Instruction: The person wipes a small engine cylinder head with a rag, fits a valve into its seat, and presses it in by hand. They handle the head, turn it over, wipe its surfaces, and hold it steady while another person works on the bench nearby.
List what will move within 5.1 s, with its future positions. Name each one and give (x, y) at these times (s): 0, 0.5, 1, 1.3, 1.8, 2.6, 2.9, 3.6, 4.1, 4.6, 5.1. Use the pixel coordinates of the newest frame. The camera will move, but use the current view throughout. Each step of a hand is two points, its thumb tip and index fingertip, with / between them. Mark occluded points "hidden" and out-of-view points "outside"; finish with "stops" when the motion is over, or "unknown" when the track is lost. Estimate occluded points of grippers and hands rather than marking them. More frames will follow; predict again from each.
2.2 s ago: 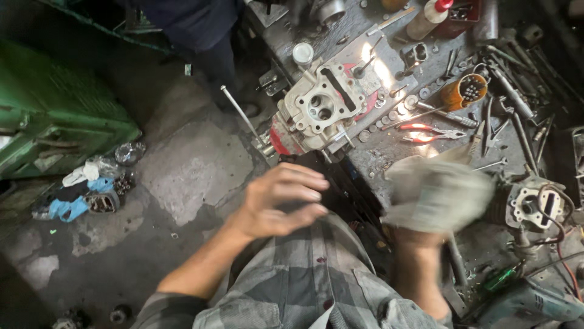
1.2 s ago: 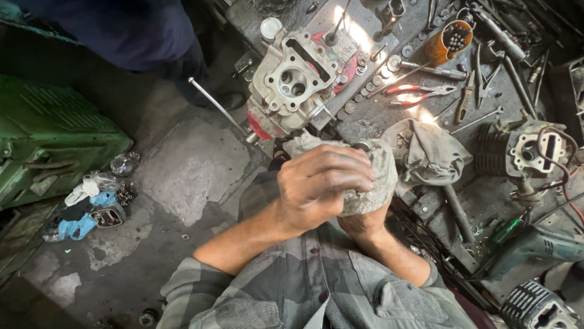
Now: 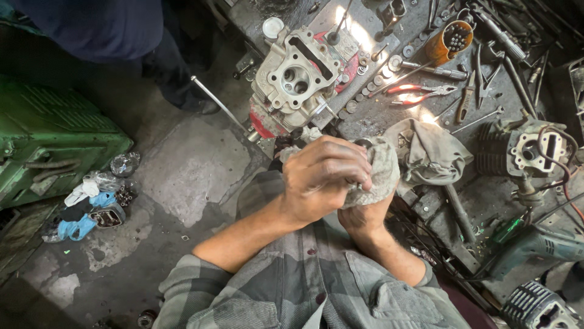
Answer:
grey-green wiping rag: (378, 172) (382, 173) (385, 169) (385, 170) (448, 141) (349, 65) stops
small steel engine valve: hidden hidden hidden hidden (379, 185) (324, 80) (309, 78) (302, 89) (314, 92) stops
left hand: (353, 170)/(363, 175) (358, 176)/(371, 180) (370, 168)/(373, 168) (358, 177)/(367, 175) (360, 216)/(369, 224) (300, 166)/(300, 157) (293, 171)/(296, 167) (288, 132)/(305, 123) (294, 133)/(306, 119) (294, 133)/(297, 132) (295, 134)/(293, 139)
right hand: (358, 172)/(367, 155) (361, 172)/(366, 156) (365, 165)/(373, 146) (358, 173)/(371, 154) (479, 123)/(471, 123) (324, 89)/(338, 65) (314, 82)/(321, 62) (317, 107)/(304, 92) (327, 122)/(313, 92) (338, 126)/(321, 103) (336, 116)/(316, 99)

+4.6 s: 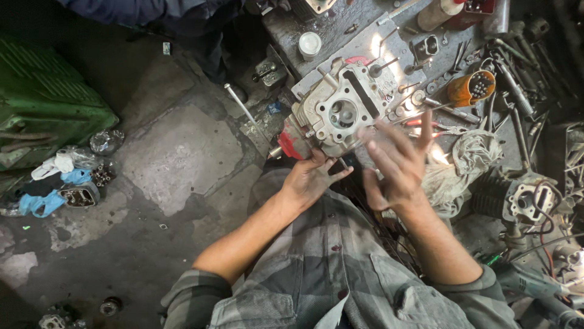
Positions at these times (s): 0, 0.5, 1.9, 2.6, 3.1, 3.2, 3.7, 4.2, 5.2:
left hand: (319, 154)/(321, 153) (320, 154)/(316, 159) (319, 159)/(315, 163) (322, 159)/(316, 159) (320, 158)/(317, 156) (321, 159)/(315, 159) (321, 156)/(321, 152) (323, 160)/(316, 162) (322, 162)/(317, 161)
right hand: (371, 160)/(360, 137) (374, 153)/(360, 135) (377, 162)/(368, 137) (381, 167)/(369, 142) (369, 161)/(358, 135) (378, 158)/(362, 139) (374, 154)/(358, 144) (388, 164)/(367, 148) (389, 155)/(371, 145)

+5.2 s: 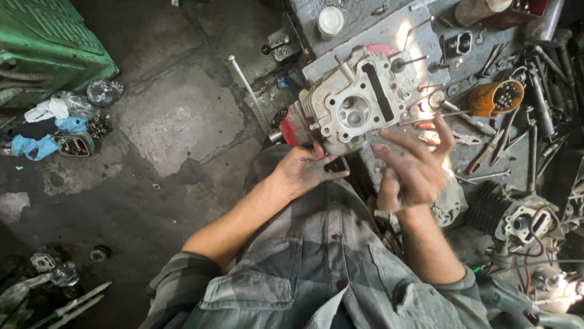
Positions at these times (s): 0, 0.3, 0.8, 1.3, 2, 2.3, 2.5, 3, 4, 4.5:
aluminium cylinder head: (352, 109) (354, 110) (355, 111) (356, 113) (358, 113) (358, 115) (357, 113) (361, 112) stops
small steel engine valve: (356, 118) (359, 116) (360, 120) (359, 121) (361, 123) (361, 124) stops
left hand: (322, 155)/(317, 153) (322, 156)/(317, 151) (322, 159)/(319, 151) (323, 159)/(323, 150) (322, 161)/(326, 148) (324, 159)/(332, 142) (325, 157)/(332, 143) (324, 158)/(333, 143) (327, 159)/(337, 139) (326, 159)/(327, 147)
right hand: (393, 162)/(376, 149) (369, 148)/(369, 123) (365, 141)/(366, 126) (362, 148)/(361, 121) (362, 144)/(359, 122) (365, 140)/(360, 120) (366, 145)/(360, 118) (367, 144)/(360, 118) (370, 147)/(367, 119) (366, 143)/(359, 122)

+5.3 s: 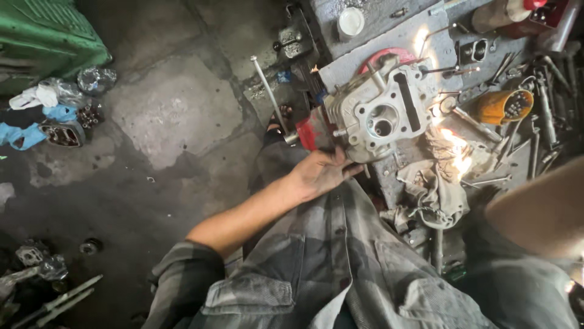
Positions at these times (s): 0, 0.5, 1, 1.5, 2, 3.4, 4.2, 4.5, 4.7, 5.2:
aluminium cylinder head: (381, 115) (381, 117) (381, 117) (381, 117) (393, 111) (432, 252) (420, 234) (414, 226) (399, 209) (422, 212)
steel vise handle rod: (271, 96) (268, 86) (299, 167) hidden hidden hidden hidden hidden hidden hidden
left hand: (338, 162)/(337, 159) (302, 143)/(300, 141) (317, 164)/(322, 178) (336, 162)/(328, 74) (385, 155)/(362, 69) (420, 309)/(425, 214) (432, 309)/(429, 221) (416, 292)/(415, 217) (417, 288)/(419, 217) (405, 293)/outside
right hand: (482, 97)/(478, 89) (434, 154)/(425, 159) (392, 164)/(383, 160) (377, 165)/(401, 140) (385, 155)/(420, 121) (425, 304)/(455, 252) (416, 276)/(436, 228) (419, 272)/(447, 224) (400, 252)/(425, 203) (390, 215)/(434, 193)

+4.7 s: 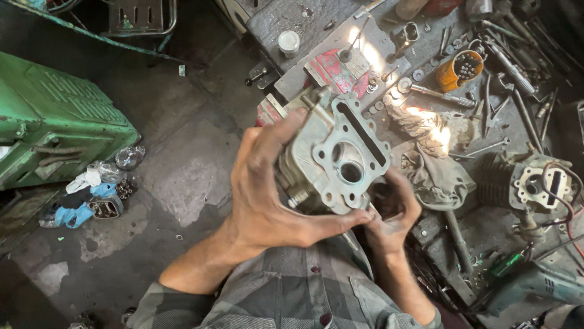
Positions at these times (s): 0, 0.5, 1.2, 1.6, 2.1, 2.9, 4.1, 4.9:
aluminium cylinder head: (336, 160) (358, 154) (324, 101) (317, 87) (305, 91) stops
left hand: (357, 222)/(293, 124) (338, 224)/(360, 250) (346, 177)/(332, 100) (326, 154)/(275, 61) (310, 140)/(263, 71) (207, 84)/(228, 97) (274, 153)/(265, 139) (305, 192)/(310, 193)
right hand: (366, 214)/(387, 166) (357, 186)/(395, 155) (342, 168)/(364, 128) (339, 141)/(362, 105) (328, 134)/(352, 104) (308, 159)/(351, 97) (325, 173)/(330, 162) (325, 195)/(317, 184)

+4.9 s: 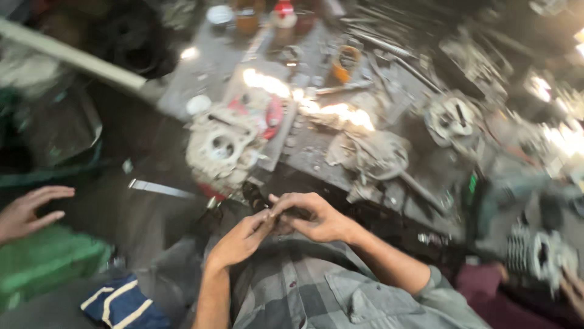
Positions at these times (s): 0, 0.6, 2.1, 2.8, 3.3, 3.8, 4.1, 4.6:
left hand: (273, 222)/(280, 221) (313, 201)/(316, 202) (350, 141)/(350, 153) (352, 143)/(353, 155) (352, 142)/(354, 154) (366, 132)/(368, 134) (387, 136)/(389, 135) (390, 150)/(392, 148)
right hand: (288, 217)/(275, 213) (333, 198)/(337, 179) (552, 213)/(567, 213) (552, 211)/(566, 214) (548, 209)/(562, 210) (579, 191)/(583, 186) (563, 203)/(583, 200) (557, 203)/(574, 200)

